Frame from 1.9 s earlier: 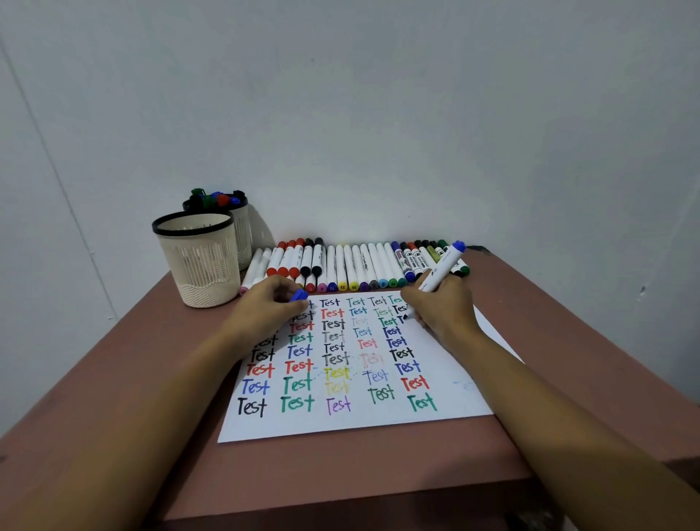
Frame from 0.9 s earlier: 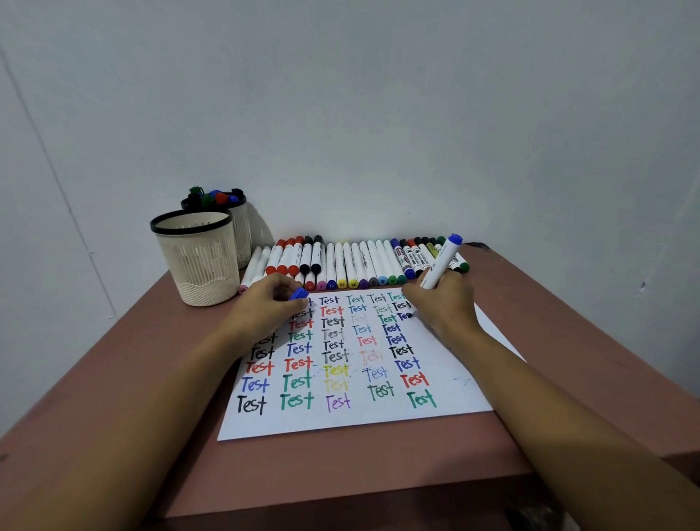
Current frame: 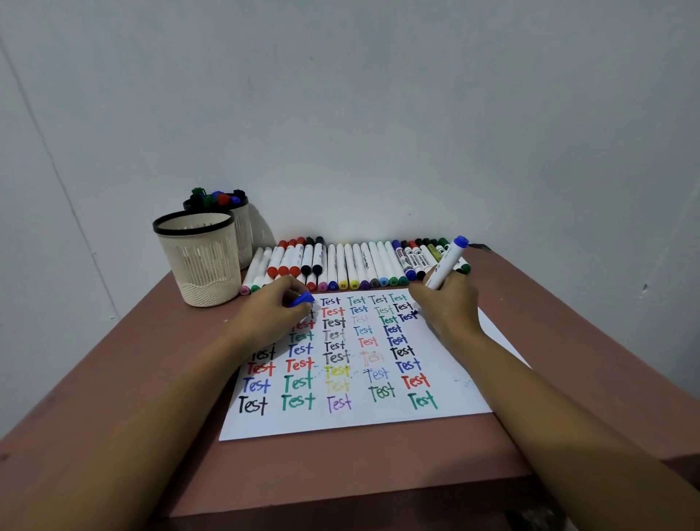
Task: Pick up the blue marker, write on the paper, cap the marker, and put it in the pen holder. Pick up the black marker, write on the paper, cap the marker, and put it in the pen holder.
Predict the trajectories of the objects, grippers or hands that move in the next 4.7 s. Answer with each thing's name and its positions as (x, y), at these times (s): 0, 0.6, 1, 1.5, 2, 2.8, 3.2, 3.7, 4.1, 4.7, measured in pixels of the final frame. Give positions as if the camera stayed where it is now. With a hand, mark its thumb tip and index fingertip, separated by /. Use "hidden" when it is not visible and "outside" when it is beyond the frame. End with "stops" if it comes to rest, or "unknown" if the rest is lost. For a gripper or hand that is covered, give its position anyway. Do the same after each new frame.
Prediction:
white marker with blue end: (444, 266) (414, 266) (403, 272) (395, 273) (357, 262) (190, 167) (193, 182) (197, 200) stops
blue marker cap: (303, 299) (334, 299) (337, 296) (343, 292) (308, 253) (178, 138) (187, 166) (197, 199) stops
left hand: (311, 300)/(310, 290) (339, 301)/(342, 282) (344, 300)/(347, 286) (352, 291)/(361, 290) (320, 257)/(327, 255) (179, 148)/(172, 134) (214, 186)/(202, 204) (270, 186)/(273, 176) (313, 314)/(301, 292) (312, 312)/(303, 292)
right hand: (414, 286)/(422, 291) (381, 267)/(383, 265) (371, 273)/(374, 274) (362, 280)/(362, 281) (391, 249)/(381, 258) (363, 308)/(359, 292) (361, 306)/(357, 289) (362, 306)/(358, 292) (360, 303)/(364, 298) (319, 261)/(321, 267)

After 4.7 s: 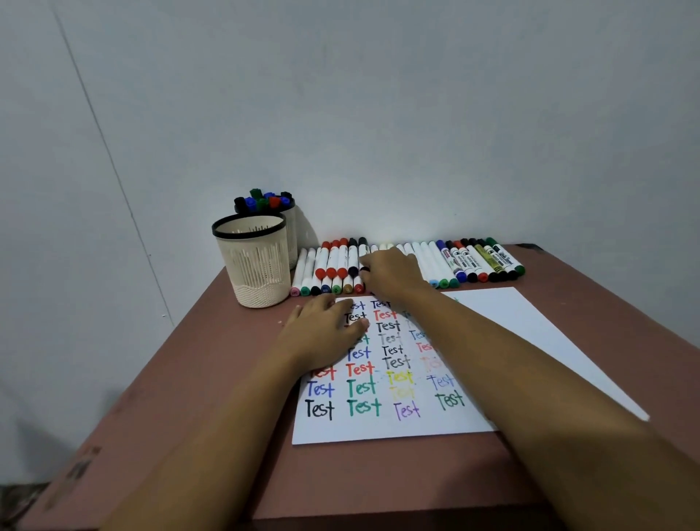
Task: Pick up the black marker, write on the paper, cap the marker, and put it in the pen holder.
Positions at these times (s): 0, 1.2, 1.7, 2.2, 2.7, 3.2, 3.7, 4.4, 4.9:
white marker with black end: (363, 253) (435, 300) (432, 302) (430, 304) (511, 271) (508, 277) stops
black marker cap: hidden hidden (380, 316) (361, 298) (346, 283) (336, 294) (342, 295) stops
left hand: (365, 316)/(353, 296) (411, 313)/(400, 310) (417, 314)/(414, 326) (421, 313)/(414, 328) (351, 283)/(360, 276) (348, 298)/(348, 270) (356, 298)/(354, 276) (357, 301)/(357, 281) (357, 301)/(358, 281)
right hand: (367, 265)/(368, 270) (423, 287)/(419, 301) (423, 287)/(418, 298) (430, 288)/(416, 293) (491, 258)/(495, 261) (466, 298)/(476, 302) (462, 301)/(471, 301) (468, 296)/(479, 301) (467, 296)/(480, 301)

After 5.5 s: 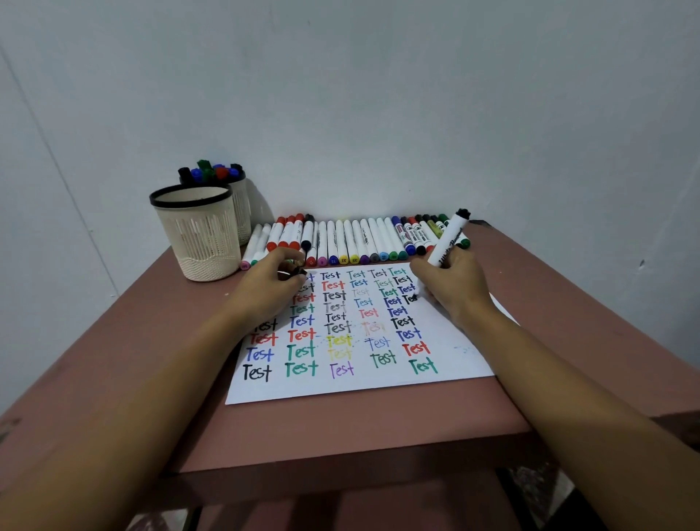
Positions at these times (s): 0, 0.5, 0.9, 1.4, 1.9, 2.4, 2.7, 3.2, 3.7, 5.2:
white marker with black end: (445, 243) (448, 240) (452, 235) (412, 243) (399, 252) (399, 249) (388, 245) (259, 180) (186, 135) hidden
black marker cap: (291, 272) (290, 271) (304, 264) (344, 276) (341, 274) (346, 271) (333, 251) (220, 146) (161, 95) hidden
left hand: (305, 272)/(307, 253) (304, 270)/(304, 252) (311, 261)/(319, 246) (351, 279)/(354, 269) (352, 273)/(361, 271) (354, 269)/(365, 285) (341, 255)/(346, 254) (234, 145)/(222, 132) (165, 102)/(157, 97) (296, 237)/(294, 219)
right hand: (413, 263)/(423, 266) (417, 259)/(426, 264) (420, 253)/(425, 251) (384, 249)/(389, 247) (371, 255)/(367, 262) (373, 261)/(368, 258) (375, 245)/(368, 243) (371, 290)/(371, 275) (364, 284)/(362, 267) (365, 283)/(362, 270)

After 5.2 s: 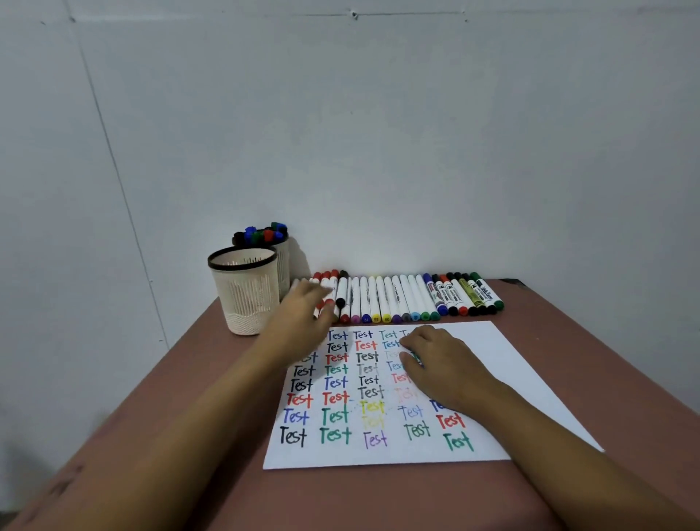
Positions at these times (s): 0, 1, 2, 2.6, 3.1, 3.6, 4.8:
white marker with black end: (341, 289) (342, 288) (404, 331) (413, 333) (492, 313) (487, 330) (488, 325)
black marker cap: (340, 302) hidden (369, 348) (364, 352) (342, 340) (323, 331) (331, 335)
left hand: (334, 300)/(332, 281) (331, 333)/(328, 332) (386, 345)/(384, 333) (402, 349)/(413, 340) (334, 312)/(355, 312) (341, 334)/(334, 311) (345, 338)/(343, 326)
right hand: (399, 346)/(396, 332) (345, 295)/(344, 292) (410, 323)/(401, 334) (407, 333)/(397, 336) (469, 299)/(474, 306) (452, 347)/(463, 349) (455, 344)/(466, 347)

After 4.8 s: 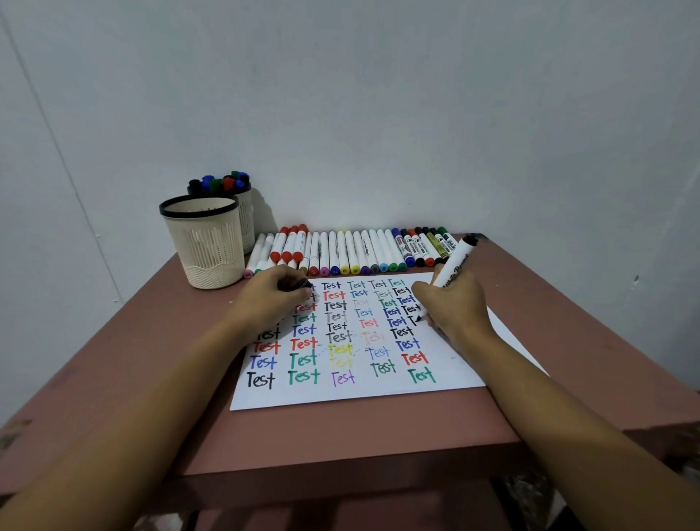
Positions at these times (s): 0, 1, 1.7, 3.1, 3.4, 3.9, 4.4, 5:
white marker with black end: (451, 267) (457, 267) (456, 266) (403, 273) (398, 274) (397, 263) (248, 180) (198, 143)
black marker cap: (297, 284) (297, 284) (296, 285) (345, 289) (344, 290) (343, 271) (213, 138) (177, 99)
left hand: (312, 286)/(310, 275) (311, 287)/(310, 275) (312, 286)/(310, 275) (360, 291)/(364, 277) (360, 290)/(365, 291) (353, 275)/(360, 273) (224, 144)/(215, 134) (180, 102)/(174, 92)
right hand: (419, 289)/(430, 290) (424, 285)/(432, 289) (427, 283)/(434, 287) (379, 272)/(374, 274) (379, 277)/(369, 276) (383, 264)/(372, 255) (374, 304)/(374, 290) (371, 296)/(367, 278)

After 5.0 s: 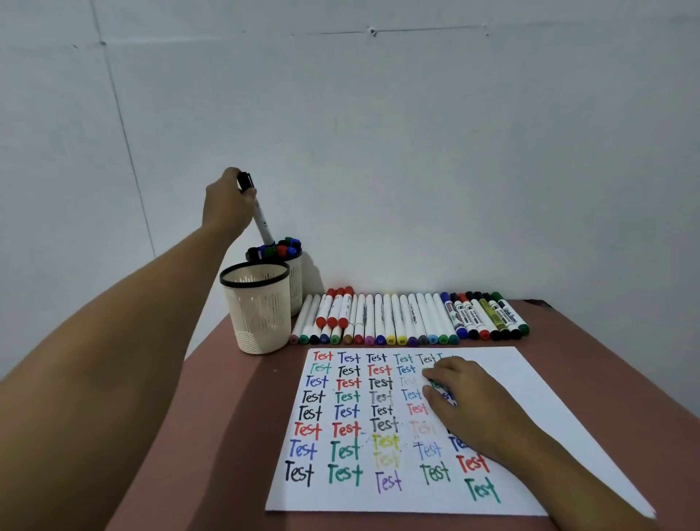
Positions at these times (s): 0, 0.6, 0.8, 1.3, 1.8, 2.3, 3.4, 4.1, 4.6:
white marker with black end: (259, 217) (258, 237) (259, 239) hidden hidden hidden hidden hidden hidden
black marker cap: (245, 182) (254, 219) (258, 228) hidden hidden hidden hidden hidden hidden
white marker with red cap: (346, 307) (346, 307) (346, 307) (346, 307) (346, 307) (346, 307) (403, 359) (413, 360) (416, 358)
left hand: (247, 185)/(243, 176) (253, 227)/(249, 206) (256, 231)/(254, 224) (289, 226)/(281, 216) (342, 351)/(337, 327) (344, 372)/(335, 366) (374, 371)/(375, 335) (401, 377)/(393, 393) (400, 375)/(409, 389)
right hand: (420, 376)/(415, 352) (419, 376)/(412, 353) (419, 375)/(412, 351) (420, 375)/(415, 354) (418, 378)/(417, 366) (348, 315)/(350, 304) (442, 353)/(422, 348) (405, 364)/(401, 369) (407, 365)/(402, 371)

